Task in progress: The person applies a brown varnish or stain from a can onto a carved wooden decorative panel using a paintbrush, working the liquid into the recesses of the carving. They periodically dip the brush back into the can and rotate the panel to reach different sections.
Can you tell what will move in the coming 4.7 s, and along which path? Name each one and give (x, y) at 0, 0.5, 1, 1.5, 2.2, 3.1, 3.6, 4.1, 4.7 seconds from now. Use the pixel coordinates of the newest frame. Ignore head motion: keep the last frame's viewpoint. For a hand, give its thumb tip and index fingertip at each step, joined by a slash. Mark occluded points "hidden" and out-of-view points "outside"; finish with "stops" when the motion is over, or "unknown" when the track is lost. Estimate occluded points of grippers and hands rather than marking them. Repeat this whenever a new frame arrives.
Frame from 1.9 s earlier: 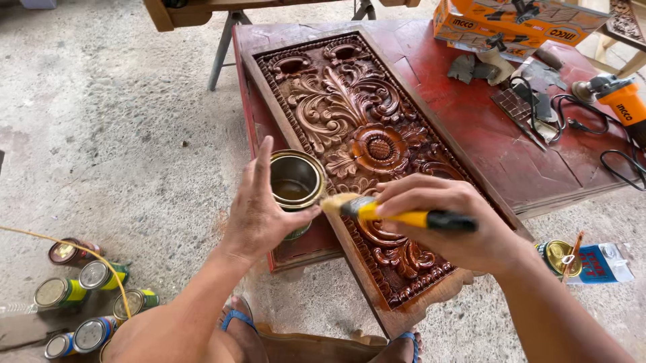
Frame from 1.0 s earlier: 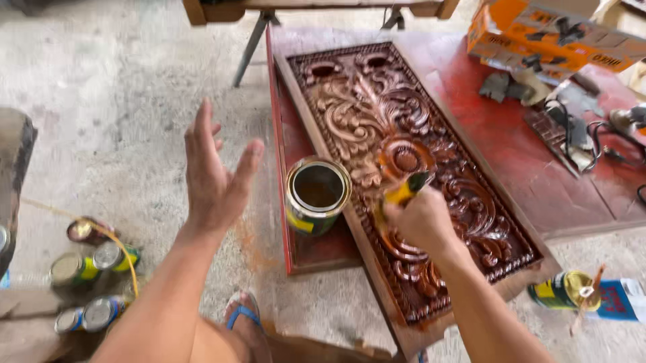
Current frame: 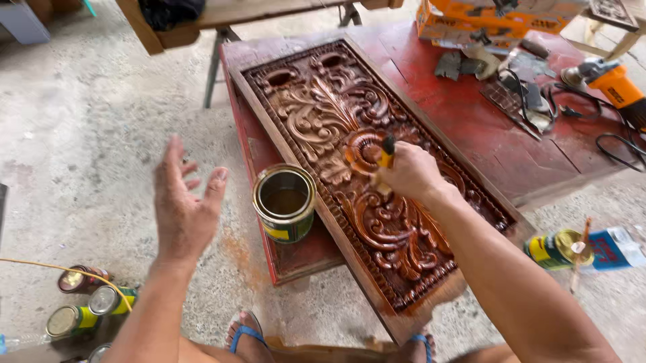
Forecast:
yellow and black paintbrush: (386, 164) (369, 179) (336, 172) (348, 180) (361, 177) (386, 180) (377, 207) (405, 175) (408, 174)
left hand: (223, 172)/(173, 134) (218, 177)/(166, 138) (217, 169)/(161, 132) (209, 173)/(150, 134) (238, 167)/(187, 126) (226, 174)/(177, 132) (227, 178)/(179, 136) (229, 169)/(178, 129) (237, 173)/(187, 130)
right hand: (373, 176)/(372, 164) (361, 183)/(353, 177) (334, 178)/(332, 169) (345, 196)/(351, 196) (354, 191)/(356, 193) (371, 192)/(372, 203) (382, 206)/(373, 200) (396, 186)/(395, 189) (387, 176)/(395, 173)

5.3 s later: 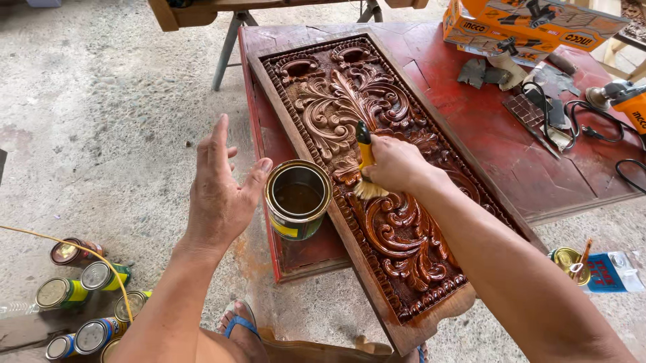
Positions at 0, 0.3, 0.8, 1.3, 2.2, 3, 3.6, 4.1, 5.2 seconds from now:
open green and yellow varnish can: (298, 200) (298, 200) (298, 200) (298, 200) (302, 200) (256, 183) (258, 179) (226, 185) (316, 240)
yellow and black paintbrush: (365, 158) (354, 173) (393, 250) (374, 197) (390, 176) (382, 201) (418, 171) (435, 351) (469, 267)
carved wooden panel: (386, 173) (386, 173) (386, 173) (386, 173) (386, 173) (386, 173) (386, 173) (385, 169) (371, 160)
left hand: (269, 164)/(223, 114) (261, 163)/(213, 114) (269, 161)/(219, 111) (290, 165)/(242, 114) (324, 230)/(286, 155) (280, 211)/(221, 137) (285, 204)/(224, 132) (249, 202)/(184, 136) (330, 286)/(305, 197)
right hand: (361, 174)/(366, 159) (350, 181)/(357, 178) (368, 237)/(384, 231) (363, 204)/(369, 193) (393, 193)/(397, 180) (377, 206)/(375, 206) (410, 183)/(425, 186) (413, 336)/(439, 320) (464, 282)/(459, 260)

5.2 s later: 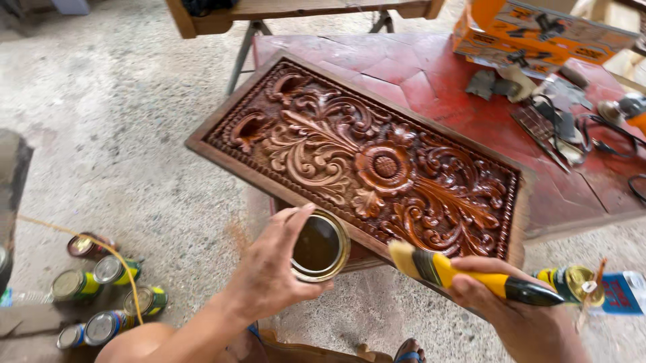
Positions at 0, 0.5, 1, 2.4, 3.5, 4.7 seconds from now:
open green and yellow varnish can: (318, 245) (324, 242) (317, 234) (218, 166) (236, 171) (234, 185)
yellow and black paintbrush: (469, 277) (334, 242) (400, 209) (351, 190) (363, 172) (410, 204)
left hand: (330, 290)/(308, 203) (338, 282)/(307, 194) (331, 275)/(301, 186) (255, 183)/(173, 117) (272, 187)/(193, 116) (262, 206)/(191, 134)
right hand: (464, 292)/(459, 270) (327, 254)/(318, 234) (400, 212)/(398, 202) (350, 206)/(346, 194) (359, 156)/(361, 157) (397, 198)/(402, 190)

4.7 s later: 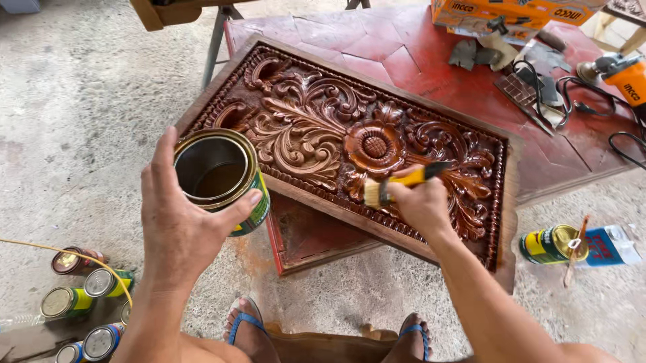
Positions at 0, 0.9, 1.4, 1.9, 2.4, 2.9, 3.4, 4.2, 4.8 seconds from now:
open green and yellow varnish can: (222, 179) (243, 161) (226, 164) (254, 170) (247, 173) (244, 173) (244, 164) (268, 160) (257, 175)
yellow and black paintbrush: (404, 183) (339, 174) (372, 187) (404, 183) (390, 200) (395, 186) (354, 135) (334, 113) (443, 150)
left hand: (254, 199)/(169, 129) (282, 181)/(197, 108) (265, 184)/(177, 113) (281, 189)/(210, 116) (274, 193)/(203, 120) (274, 194)/(197, 121) (283, 187)/(201, 112) (303, 189)/(228, 111) (283, 199)/(213, 124)
right hand: (390, 177)/(394, 170) (334, 185)/(335, 178) (360, 196)/(361, 192) (391, 186)/(395, 178) (376, 214)/(374, 204) (393, 183)/(387, 173) (347, 137)/(352, 131) (333, 122)/(337, 119) (422, 148)/(422, 146)

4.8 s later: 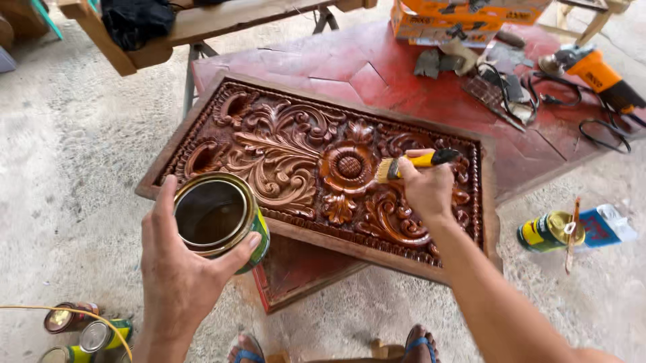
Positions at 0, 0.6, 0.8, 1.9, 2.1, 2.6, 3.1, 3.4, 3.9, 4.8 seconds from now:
open green and yellow varnish can: (221, 221) (230, 216) (224, 211) (197, 224) (200, 224) (213, 219) (169, 227) (175, 245) (333, 308) (385, 352)
yellow and black paintbrush: (414, 163) (343, 142) (343, 141) (347, 218) (376, 230) (362, 264) (476, 315) (550, 267) (501, 291) (464, 323)
carved wooden panel: (342, 168) (342, 168) (342, 168) (342, 168) (342, 168) (342, 168) (342, 168) (374, 174) (380, 180) (380, 180)
left hand: (253, 240)/(169, 179) (261, 233)/(179, 172) (255, 230)/(168, 168) (227, 243)/(125, 187) (231, 245)/(132, 189) (245, 237)/(157, 179) (200, 236)/(103, 191) (203, 258)/(102, 210) outside/(312, 267) outside/(359, 321)
right hand: (393, 164)/(392, 162) (343, 158)/(337, 149) (335, 160)/(330, 152) (354, 230)/(345, 220) (389, 229)/(360, 229) (355, 278)/(349, 273) (484, 287)/(490, 286) (545, 232)/(543, 241) (503, 294)/(494, 282) (465, 338)/(454, 316)

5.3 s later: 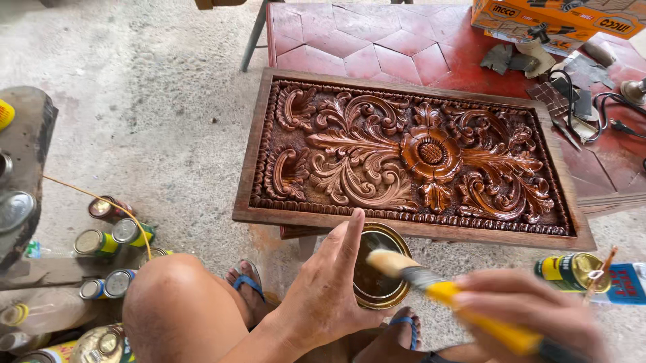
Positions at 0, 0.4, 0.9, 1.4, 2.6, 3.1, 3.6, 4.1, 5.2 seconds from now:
open green and yellow varnish can: (378, 266) (346, 157) (335, 27) (337, 37) stops
yellow and black paintbrush: (469, 308) (473, 271) (455, 274) (496, 209) (368, 149) (387, 143) (393, 143) (342, 135) (396, 156)
left hand: (397, 312)/(351, 207) (373, 187)/(337, 81) (371, 23)/outside (363, 25)/outside (274, 127)/(265, 109) (267, 132)/(258, 116) (268, 127)/(260, 112) (287, 124)/(277, 106) (268, 130)/(259, 115)
right hand: (464, 329)/(454, 302) (512, 317)/(510, 287) (492, 266)/(507, 257) (497, 212)/(497, 196) (357, 159)/(360, 150) (383, 155)/(383, 145) (383, 153)/(381, 150) (338, 152)/(336, 142) (385, 161)/(385, 155)

